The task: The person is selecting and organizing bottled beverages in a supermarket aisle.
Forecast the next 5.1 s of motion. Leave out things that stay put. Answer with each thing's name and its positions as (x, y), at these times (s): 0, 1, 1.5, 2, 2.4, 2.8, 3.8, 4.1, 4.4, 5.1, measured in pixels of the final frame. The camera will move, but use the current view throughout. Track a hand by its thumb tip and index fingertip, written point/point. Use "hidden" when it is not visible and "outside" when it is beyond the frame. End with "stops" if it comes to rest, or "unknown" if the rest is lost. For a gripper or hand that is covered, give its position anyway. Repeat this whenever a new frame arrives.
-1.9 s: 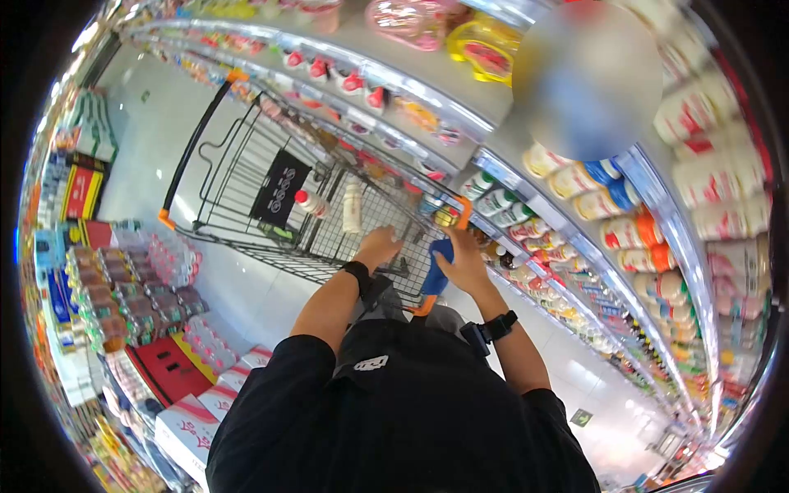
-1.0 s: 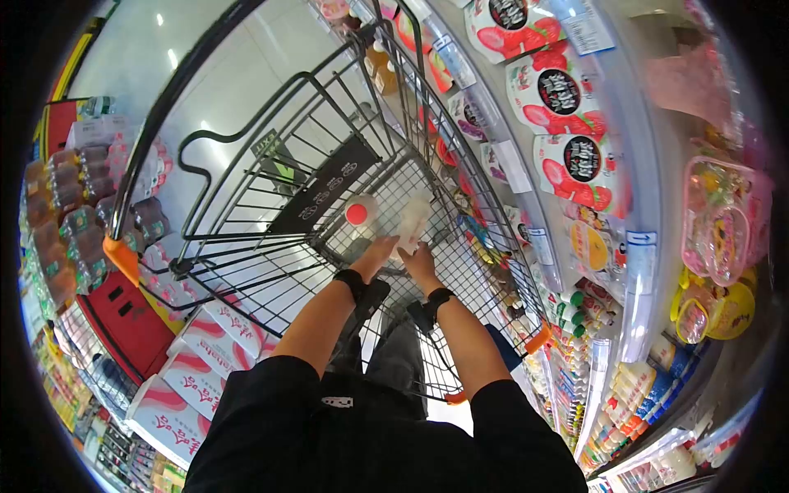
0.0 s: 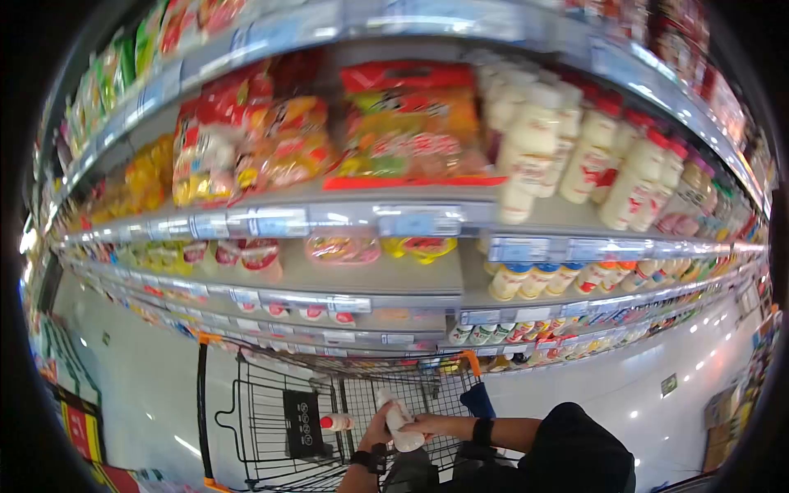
white-capped milk drink bottle: (399, 422) (652, 400) (611, 427) (620, 363) (647, 253) (603, 197) (585, 165) (584, 160) (585, 156) (584, 154)
left hand: (390, 403)/(398, 402) (632, 443)/(639, 376) (609, 455)/(632, 383) (621, 389)/(613, 335) (637, 276)/(663, 227) (607, 224)/(596, 171) (573, 218)/(560, 172) (574, 218)/(564, 172) (578, 220)/(578, 178) (573, 219)/(574, 176)
right hand: (399, 427)/(406, 436) (619, 447)/(608, 406) (603, 418)/(541, 426) (564, 396)/(579, 349) (602, 241)/(617, 192) (560, 216)/(584, 182) (560, 207)/(592, 172) (560, 208)/(593, 170) (565, 205)/(597, 168) (568, 209)/(598, 167)

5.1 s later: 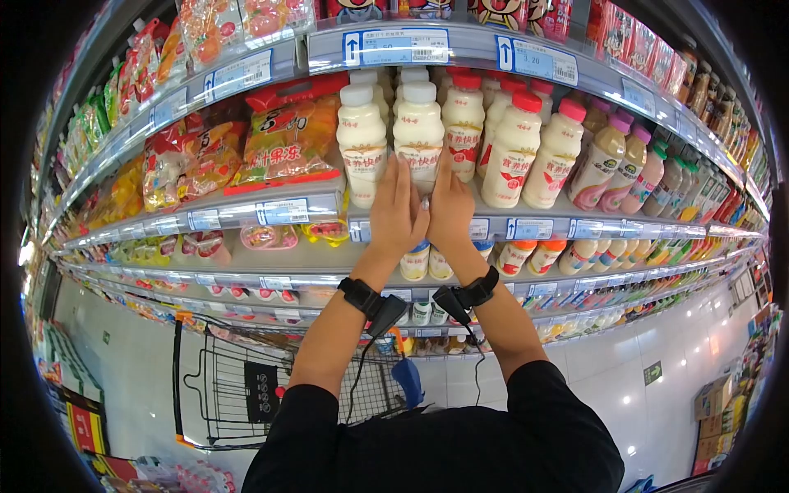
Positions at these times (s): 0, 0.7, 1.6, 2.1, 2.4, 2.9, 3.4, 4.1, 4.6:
white-capped milk drink bottle: (418, 136) (419, 135) (416, 135) (414, 153) stops
left hand: (417, 199)/(403, 159) (416, 200)/(403, 160) (427, 214)/(408, 179) (414, 372)/(417, 356) (329, 386)/(329, 380) (285, 390)/(271, 386) (290, 391)/(285, 389) (281, 387)/(288, 384) (251, 370)/(254, 359)
right hand: (423, 190)/(448, 145) (424, 184)/(449, 144) (432, 174)/(445, 149) (345, 273)/(343, 258) (284, 372)/(283, 365) (317, 406)/(321, 402) (304, 392)/(308, 387) (300, 408)/(296, 397) (282, 402)/(277, 376)

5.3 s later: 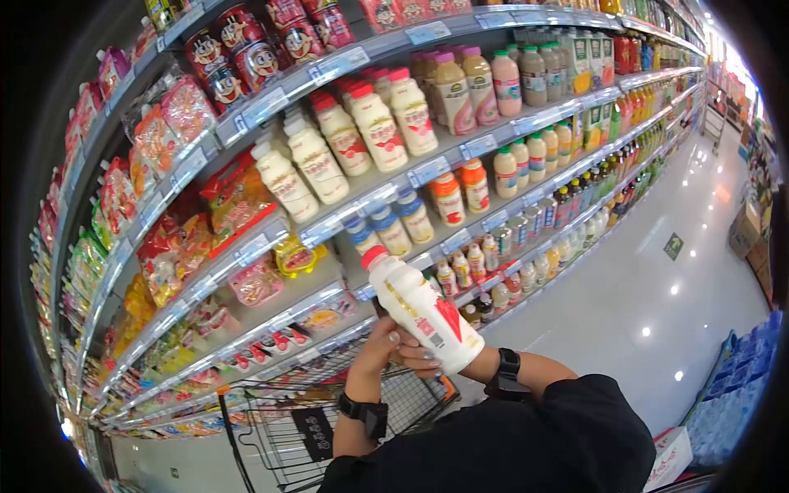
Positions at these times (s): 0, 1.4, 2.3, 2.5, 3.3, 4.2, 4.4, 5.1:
red-capped milk drink bottle: (423, 311) (431, 267) (385, 194) (386, 190) (362, 145) (348, 146) (347, 146) (349, 152)
left hand: (396, 334)/(412, 312) (446, 287)/(420, 252) (371, 205)/(346, 175) (374, 211)/(346, 178) (367, 201)/(339, 179) (361, 200)/(329, 170) (360, 199)/(330, 168) (366, 199)/(335, 170)
right hand: (443, 294)/(408, 343) (444, 316)/(418, 285) (371, 198)/(367, 172) (366, 194)/(361, 169) (357, 180)/(366, 149) (347, 178)/(366, 133) (346, 178)/(367, 133) (357, 184)/(368, 148)

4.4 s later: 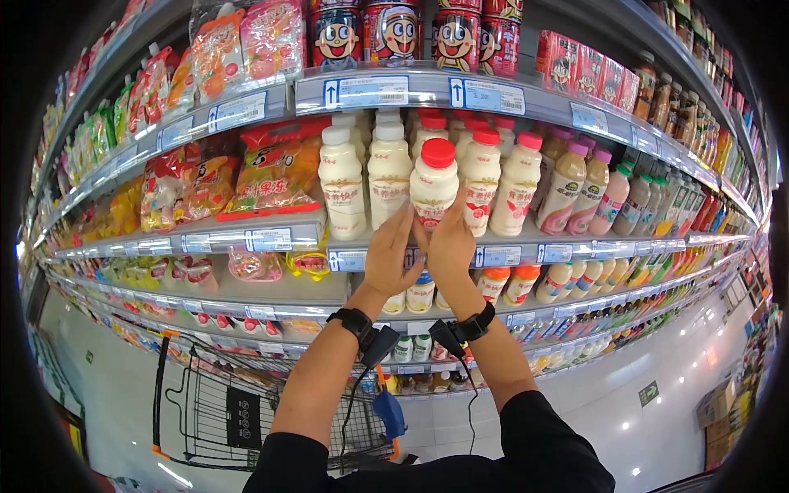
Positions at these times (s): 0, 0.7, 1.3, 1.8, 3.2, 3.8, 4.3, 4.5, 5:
left hand: (422, 258)/(409, 207) (426, 259)/(412, 210) (426, 257)/(412, 212) (434, 260)/(415, 213) (434, 259)/(415, 213) (436, 260)/(424, 218) stops
right hand: (416, 222)/(467, 188) (423, 233)/(458, 205) (424, 230)/(459, 204) (428, 230)/(460, 206) (430, 237)/(438, 207) stops

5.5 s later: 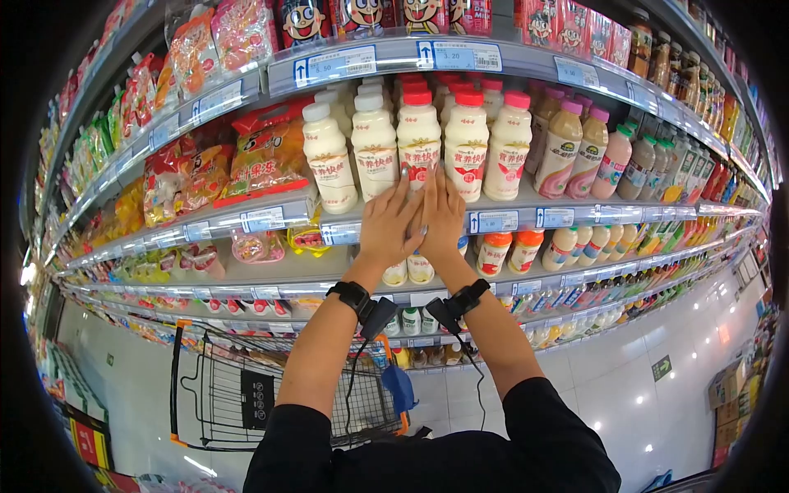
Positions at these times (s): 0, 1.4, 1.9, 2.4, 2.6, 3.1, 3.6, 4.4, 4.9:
black wire shopping cart with orange corners: (282, 392) (282, 392) (282, 396) (276, 392) (276, 395) (288, 403) (318, 418) (362, 434) (370, 416)
left hand: (425, 230)/(418, 189) (437, 315)/(424, 276) (413, 430)/(411, 402) (403, 437)/(409, 419) (399, 436)/(408, 418) (423, 417)/(411, 419) (456, 441)/(438, 422) (507, 441)/(490, 421) (505, 445)/(516, 429)
right hand: (417, 203)/(432, 169) (490, 185)/(529, 162) (394, 380)/(387, 364) (389, 390)/(390, 387) (389, 391)/(390, 388) (393, 399)/(396, 399) (422, 426)/(419, 412) (478, 433)/(466, 415) (449, 253)/(452, 241)

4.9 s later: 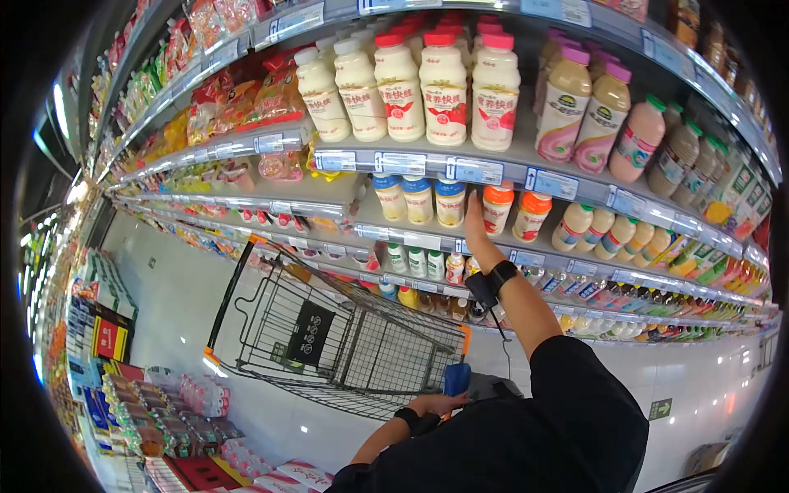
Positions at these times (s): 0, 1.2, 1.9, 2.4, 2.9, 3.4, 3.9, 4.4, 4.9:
black wire shopping cart with orange corners: (338, 338) (336, 331) (341, 334) (349, 352) (376, 362) (396, 363) (406, 356) (409, 346) (411, 355)
left hand: (454, 416)/(472, 404) (468, 388)/(476, 396) (470, 389)/(469, 391) (481, 409)/(476, 402) (500, 419)/(497, 405) (511, 398)/(518, 383) (528, 375)/(519, 368) (536, 373)/(523, 364) (521, 323)/(529, 318)
right hand: (457, 201)/(466, 191) (465, 180)/(450, 184) (445, 379)/(444, 374) (458, 389)/(458, 383) (481, 395)/(478, 386) (502, 379)/(500, 378) (512, 366)/(505, 357) (516, 355)/(507, 352) (532, 309)/(530, 305)

